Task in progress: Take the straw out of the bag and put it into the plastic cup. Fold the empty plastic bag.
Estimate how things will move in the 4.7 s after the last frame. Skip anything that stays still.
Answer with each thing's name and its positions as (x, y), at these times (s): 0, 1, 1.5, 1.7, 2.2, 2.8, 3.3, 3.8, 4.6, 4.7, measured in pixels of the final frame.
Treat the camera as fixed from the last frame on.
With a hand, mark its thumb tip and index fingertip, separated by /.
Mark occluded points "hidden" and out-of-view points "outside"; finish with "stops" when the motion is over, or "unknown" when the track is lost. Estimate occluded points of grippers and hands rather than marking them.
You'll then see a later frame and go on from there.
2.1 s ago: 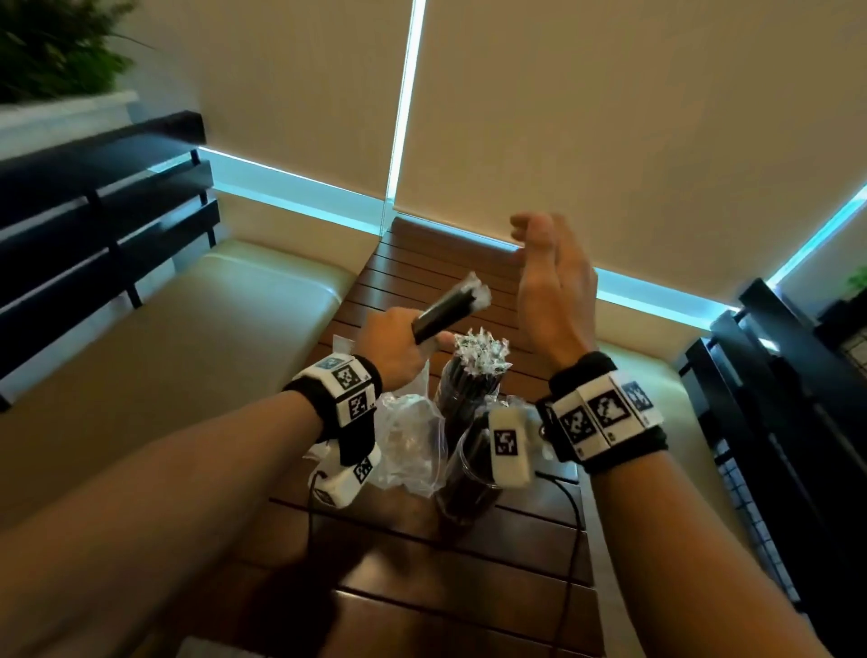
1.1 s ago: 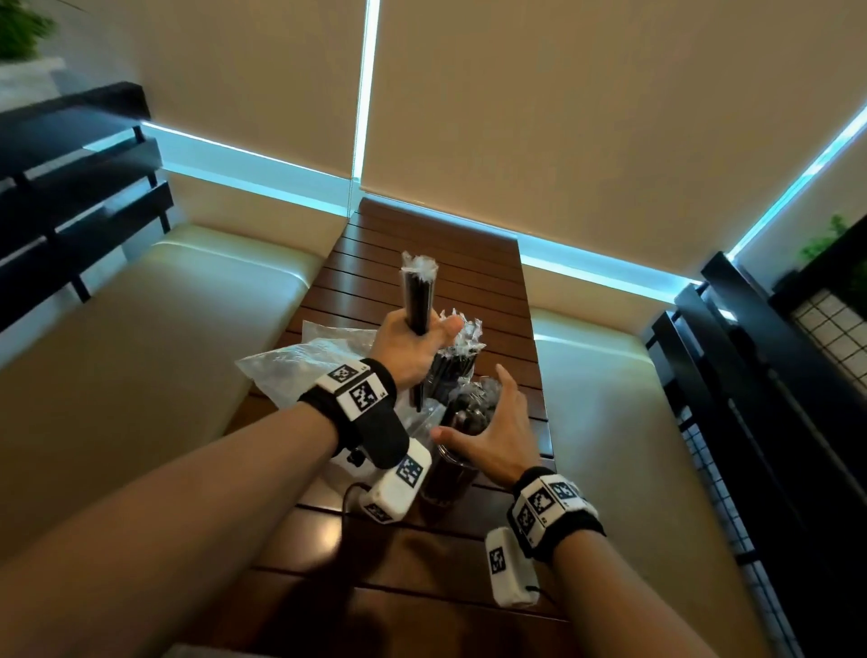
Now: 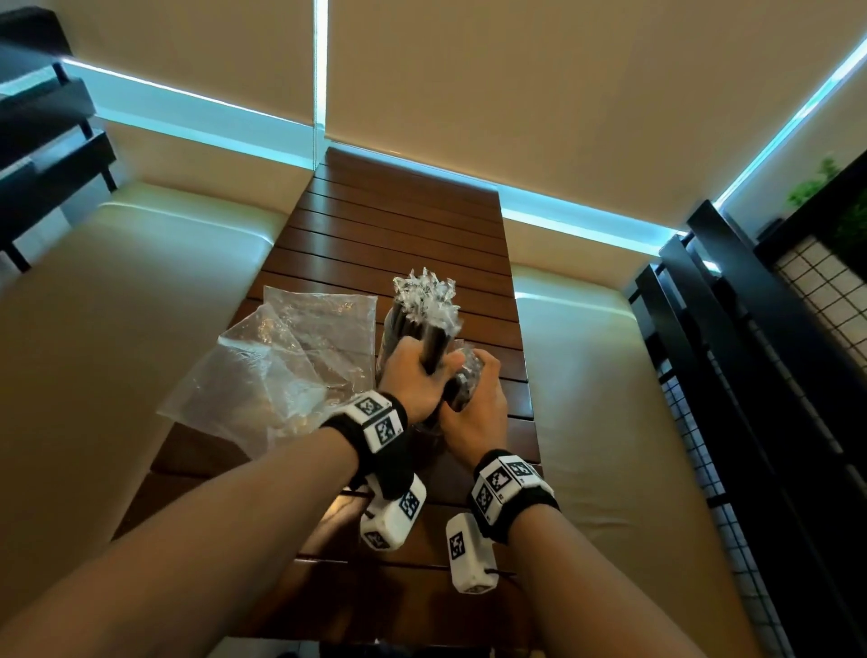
clear plastic cup of straws: (431, 426) (422, 448) (413, 442) (414, 439) (409, 434) (399, 439) (426, 430) (420, 416) stops
clear plastic bag: (255, 389) (255, 389) (255, 389) (255, 389) (255, 389) (255, 389) (255, 389) (245, 421) (255, 467) (245, 451)
left hand: (461, 354)/(447, 371) (464, 386)/(458, 330) (397, 419)/(426, 373) (404, 393)/(432, 320) (419, 397)/(445, 318) (389, 424)/(387, 408) (404, 372)/(388, 371) (216, 335)/(217, 327) (205, 414)/(207, 408) (215, 399)/(206, 390)
right hand: (431, 389)/(468, 353) (439, 406)/(468, 346) (414, 389)/(433, 332) (416, 401)/(473, 323) (426, 385)/(456, 329) (409, 359)/(408, 344) (423, 352)/(436, 355) (261, 405)/(257, 374) (309, 439)/(301, 425) (290, 399)/(294, 361)

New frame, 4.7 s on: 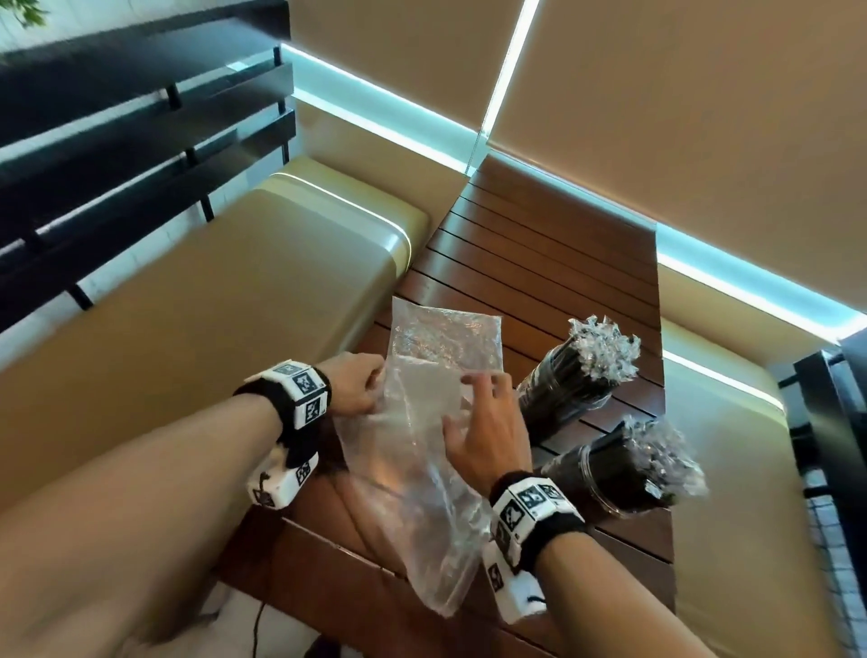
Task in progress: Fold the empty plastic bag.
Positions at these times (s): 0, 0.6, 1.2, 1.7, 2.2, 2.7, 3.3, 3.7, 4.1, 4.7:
clear plastic bag: (413, 475) (525, 242) (422, 442) (414, 432) (426, 447) (429, 435) (422, 437) (424, 438) (432, 436) (420, 428)
left hand: (371, 398)/(369, 389) (439, 243)/(472, 232) (366, 510)/(363, 493) (358, 500)/(404, 492) (349, 504)/(393, 503) (341, 509)/(397, 504) (338, 525)/(361, 482) (341, 483)/(342, 475) (333, 529)/(348, 505) (346, 464)/(345, 455)
right hand: (445, 422)/(457, 383) (565, 283)/(565, 267) (462, 522)/(454, 515) (475, 413)/(487, 375) (503, 359)/(507, 340) (427, 476)/(424, 448) (443, 543)/(426, 521) (451, 513)/(447, 490) (445, 549)/(451, 529) (461, 494)/(455, 476)

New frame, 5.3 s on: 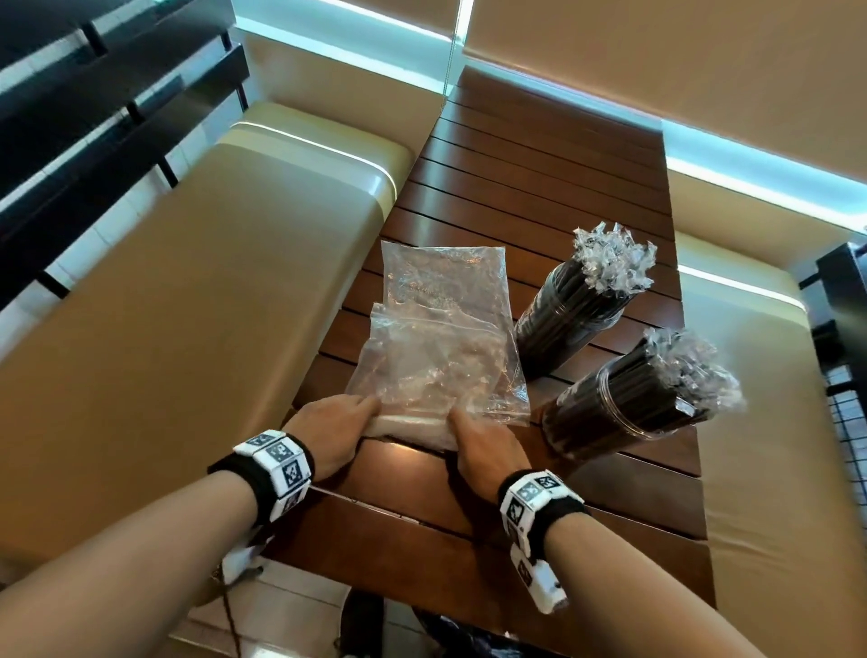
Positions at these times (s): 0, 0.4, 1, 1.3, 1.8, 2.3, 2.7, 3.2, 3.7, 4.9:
clear plastic bag: (427, 377) (420, 388) (411, 387) (411, 402) (408, 392) (407, 409) (404, 405) (410, 399) (422, 345) hidden
left hand: (351, 433)/(369, 421) (354, 410)/(360, 404) (362, 406)/(364, 408) (367, 413)/(363, 391) (361, 415)/(379, 406) (376, 436)/(363, 413) (362, 399)/(375, 389) (397, 420)/(392, 378) (407, 327)/(430, 324) (457, 368)/(438, 370)
right hand: (464, 442)/(455, 430) (451, 447)/(443, 434) (426, 422)/(432, 414) (445, 437)/(441, 428) (431, 417)/(432, 407) (424, 447)/(448, 422) (443, 424)/(440, 417) (438, 389)/(446, 407) (440, 321)/(446, 332) (482, 335)/(486, 339)

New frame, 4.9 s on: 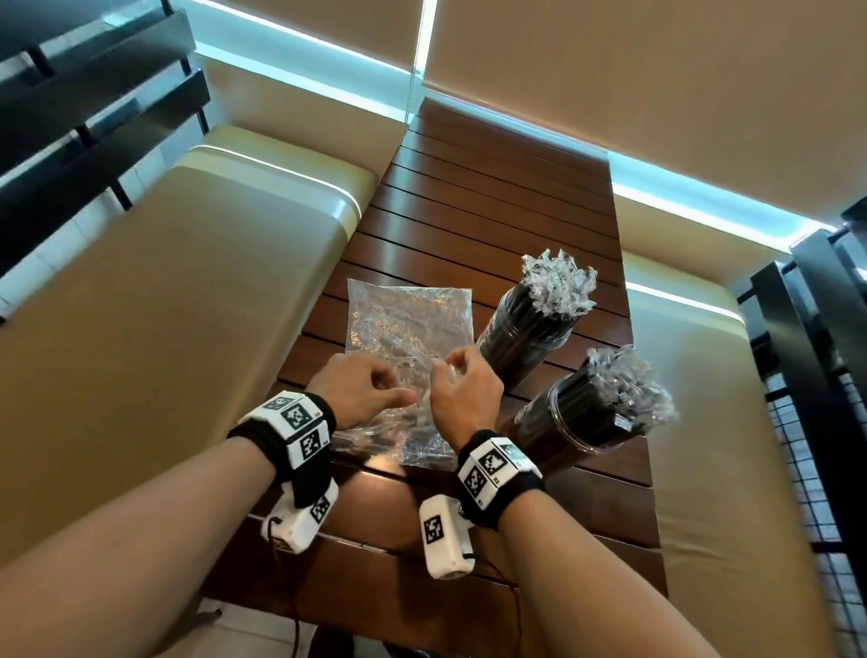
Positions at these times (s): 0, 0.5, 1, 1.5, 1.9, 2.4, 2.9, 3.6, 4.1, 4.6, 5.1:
clear plastic bag: hidden hidden (436, 263) hidden hidden hidden (431, 490) hidden hidden hidden hidden
clear plastic bag: (408, 353) (393, 393) (353, 322) (341, 284) (323, 378) (335, 402) (324, 389) (323, 389) (333, 403) (339, 400) (322, 396)
left hand: (414, 391)/(395, 394) (353, 380)/(315, 352) (323, 292)/(310, 298) (340, 309)/(300, 222) (289, 432)/(313, 433) (271, 502)/(290, 491) (295, 436)/(286, 452) (293, 466)/(282, 456) (289, 441)/(301, 425) (280, 483)/(305, 455) (287, 436)/(306, 415)
right hand: (438, 358)/(441, 362) (395, 466)/(400, 468) (421, 278)/(426, 192) (436, 265)/(428, 251) (396, 453)/(390, 427) (357, 498)/(354, 493) (403, 431)/(411, 439) (400, 447)/(401, 440) (409, 426)/(418, 414) (396, 452)/(396, 457) (388, 440)/(377, 426)

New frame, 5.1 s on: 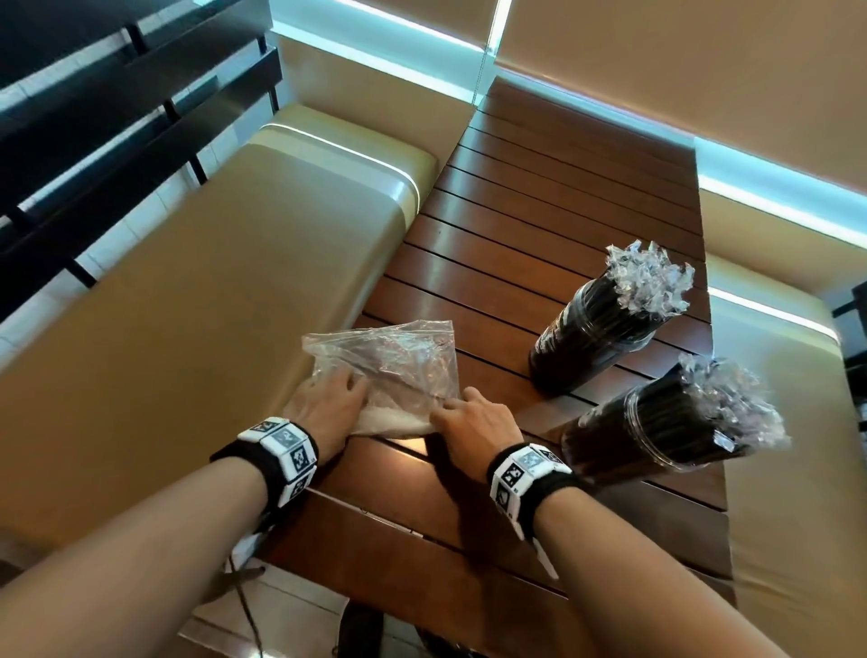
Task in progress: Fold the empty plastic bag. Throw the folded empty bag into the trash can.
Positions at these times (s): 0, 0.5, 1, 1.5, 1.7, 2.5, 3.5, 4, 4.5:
clear plastic bag: hidden hidden (476, 467) (471, 462) (468, 460) (448, 388) (513, 309) (563, 384) hidden
clear plastic bag: (393, 379) (409, 392) (421, 395) (410, 398) (416, 402) (413, 352) (490, 284) (564, 356) hidden
left hand: (345, 414)/(363, 395) (380, 414)/(378, 422) (394, 436)/(385, 418) (365, 408)/(382, 393) (357, 421)/(380, 403) (411, 356)/(403, 352) (503, 300)/(498, 265) (540, 399)/(541, 366) unknown
right hand: (444, 429)/(433, 413) (440, 415)/(443, 392) (452, 421)/(446, 420) (441, 421)/(436, 403) (440, 413)/(439, 412) (442, 319)/(452, 339) (505, 294)/(524, 285) (576, 368)/(569, 353) unknown

